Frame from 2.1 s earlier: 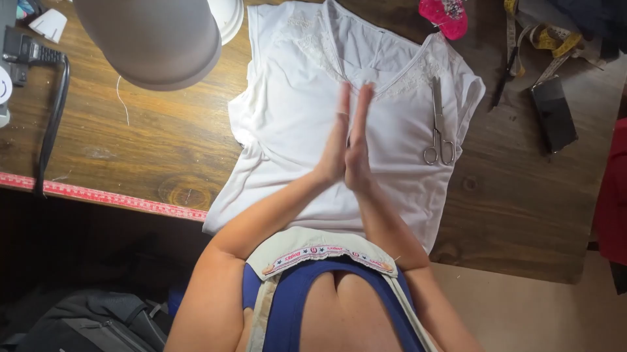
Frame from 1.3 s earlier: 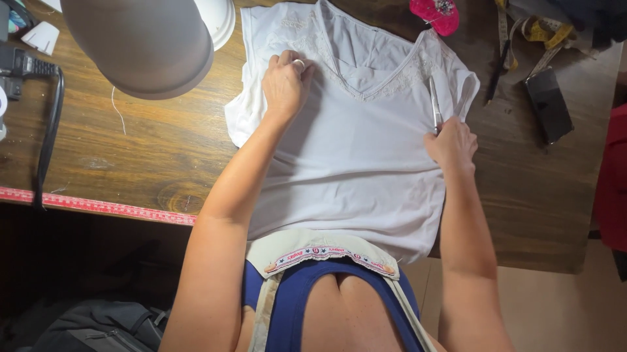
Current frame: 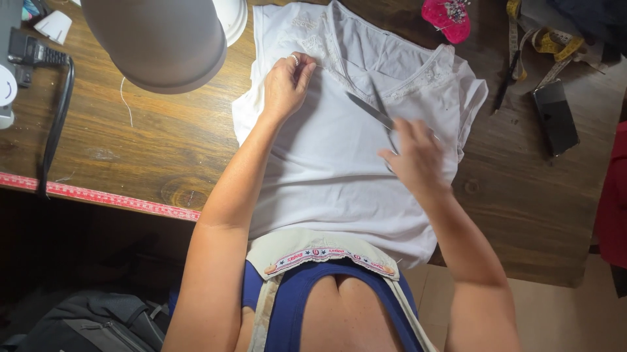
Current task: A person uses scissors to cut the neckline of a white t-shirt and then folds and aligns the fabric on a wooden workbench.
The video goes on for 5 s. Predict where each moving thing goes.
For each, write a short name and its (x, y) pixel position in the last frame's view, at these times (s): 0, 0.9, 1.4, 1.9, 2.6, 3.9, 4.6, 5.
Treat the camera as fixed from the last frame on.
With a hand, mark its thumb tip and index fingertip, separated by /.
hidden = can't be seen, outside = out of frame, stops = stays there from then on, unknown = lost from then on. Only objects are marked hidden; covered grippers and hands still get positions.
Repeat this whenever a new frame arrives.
metal scissors: (386, 121) (346, 83) (359, 86) (341, 48) (326, 13) (328, 29) (319, 70) (295, 66)
left hand: (312, 65)/(310, 69) (317, 68)/(315, 69) (258, 81)/(259, 85) (246, 78)/(250, 77) (277, 30)/(283, 29) outside/(295, 3) (222, 17)/(228, 18) (223, 30)/(226, 29)
right hand: (383, 159)/(398, 124) (362, 88)/(353, 76) (358, 120)/(371, 90) (341, 82)/(348, 61) (323, 42)/(322, 17) (341, 56)/(337, 24) (335, 101)/(330, 67) (308, 99)/(306, 62)

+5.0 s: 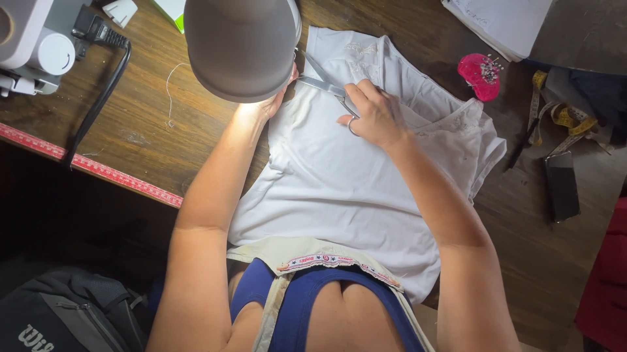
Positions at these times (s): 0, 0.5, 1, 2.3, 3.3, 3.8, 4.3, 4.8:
white t-shirt: (358, 166) (358, 166) (359, 163) (377, 178) (376, 168) (378, 154) (359, 155) (359, 154)
metal scissors: (335, 92) (331, 87) (471, 168) (507, 237) (550, 213) stops
left hand: (281, 48)/(283, 47) (278, 49)/(278, 47) (151, 97)/(160, 85) (316, 205)/(317, 166) (321, 64)/(329, 53) (335, 9)/(343, 1) (366, 159)/(369, 111) (359, 177)/(375, 127)
right hand: (339, 123)/(346, 90) (340, 113)/(343, 85) (439, 173)/(466, 161) (477, 238)/(516, 242) (500, 133)/(497, 139) (564, 118)/(554, 125) (481, 164)/(506, 147) (487, 95)/(487, 88)

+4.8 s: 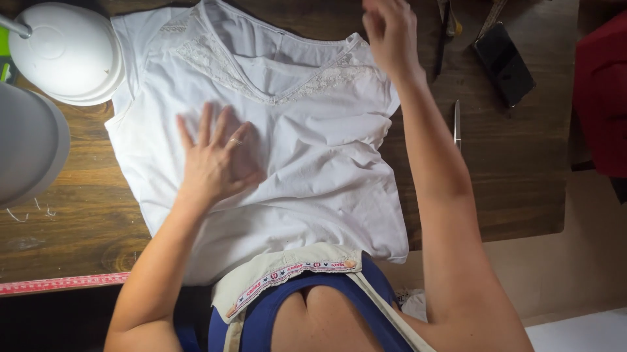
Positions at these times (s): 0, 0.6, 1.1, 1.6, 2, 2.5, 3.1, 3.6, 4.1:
white t-shirt: (269, 147) (263, 141) (257, 145) (258, 143) (258, 148) (254, 147) (255, 149) (250, 149) (254, 152)
metal scissors: (458, 132) (458, 132) (458, 132) (458, 132) (458, 132) (454, 170) (444, 220) (410, 194) (348, 119)
left hand: (269, 179)/(258, 120) (333, 184)/(342, 136) (333, 187)/(338, 142) (335, 172)/(335, 137) (324, 106)/(318, 104) (311, 95)/(310, 99) (315, 107)/(313, 108) (311, 116)/(309, 119) (308, 120)/(305, 118)
right hand: (367, 20)/(363, 11) (333, 101)/(340, 83) (351, 89)/(352, 90) (429, 96)/(424, 95) (335, 174)/(331, 175) (455, 208)/(454, 193) (437, 242)/(457, 231) (406, 220)/(414, 197) (374, 126)/(367, 137)

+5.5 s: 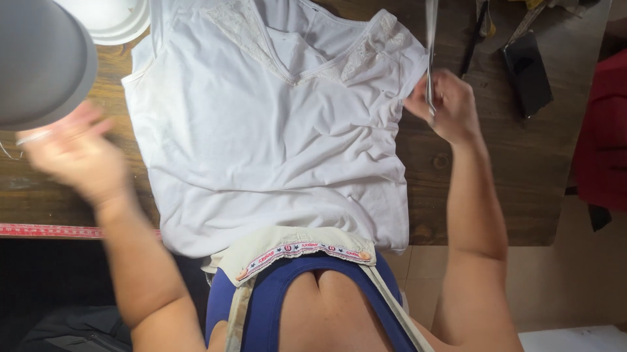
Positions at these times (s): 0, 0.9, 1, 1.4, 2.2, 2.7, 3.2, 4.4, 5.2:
white t-shirt: (274, 132) (279, 119) (281, 115) (283, 113) (283, 113) (283, 112) (287, 110) (299, 96) (293, 160)
metal scissors: (430, 64) (404, 43) (413, 40) (377, 31) (469, 95) (484, 25) (483, 23) (474, 100) (457, 185)
left hand: (80, 115)/(97, 111) (362, 41)/(354, 37) (363, 37)/(353, 33) (354, 40)/(351, 29) (358, 82)/(367, 46) (370, 151)/(391, 122) (393, 110)/(387, 110) (316, 184)/(332, 152) (198, 216)/(178, 189)
right hand: (399, 110)/(409, 101) (378, 66)/(392, 45) (385, 60)/(400, 50) (354, 48)/(368, 56) (449, 82)/(456, 96) (447, 29)/(468, 38) (447, 26)/(467, 31) (451, 110)/(455, 116) (407, 219)/(416, 203)

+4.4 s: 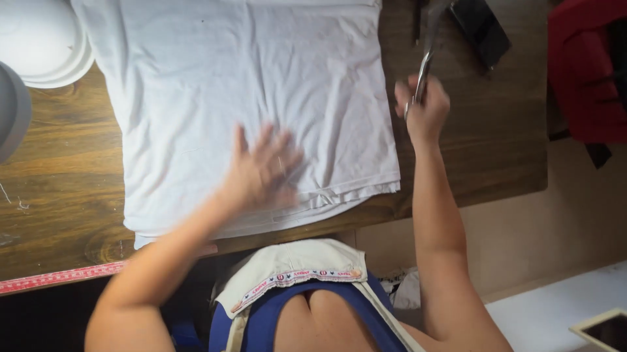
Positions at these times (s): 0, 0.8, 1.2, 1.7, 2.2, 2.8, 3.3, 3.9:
white t-shirt: (255, 98) (263, 162) (266, 167) (267, 163) (271, 153) (265, 134) (267, 134) (271, 155)
metal scissors: (425, 64) (434, 146) stops
left hand: (292, 180)/(301, 146) (182, 236)/(154, 214) (141, 244)/(146, 230) (134, 254)/(136, 245) (137, 222)/(128, 220) (176, 156)/(142, 141) (189, 254)/(168, 229) (182, 256)/(171, 263)
right hand: (407, 79)/(413, 84) (391, 196)/(396, 177) (412, 186)/(413, 191) (407, 194)/(407, 195) (213, 180)/(211, 170) (365, 245)/(373, 236) (366, 200)/(368, 197) (394, 199)/(383, 197)

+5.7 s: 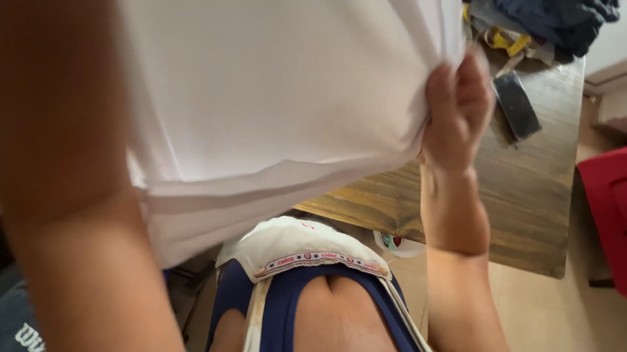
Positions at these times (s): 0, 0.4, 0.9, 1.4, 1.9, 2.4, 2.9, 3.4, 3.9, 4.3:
white t-shirt: (284, 108) (342, 155) (337, 141) (355, 117) (341, 103) (313, 125) (306, 123) (298, 127) (288, 128) (289, 126)
right hand: (438, 82)/(428, 78) (418, 185)/(414, 189) (382, 172)/(399, 147) (400, 174)/(401, 163) (432, 167)/(434, 166) (390, 146)/(383, 136) (337, 154)/(324, 149) (326, 171)/(319, 153) (358, 218)/(362, 206) (374, 205)/(379, 203)

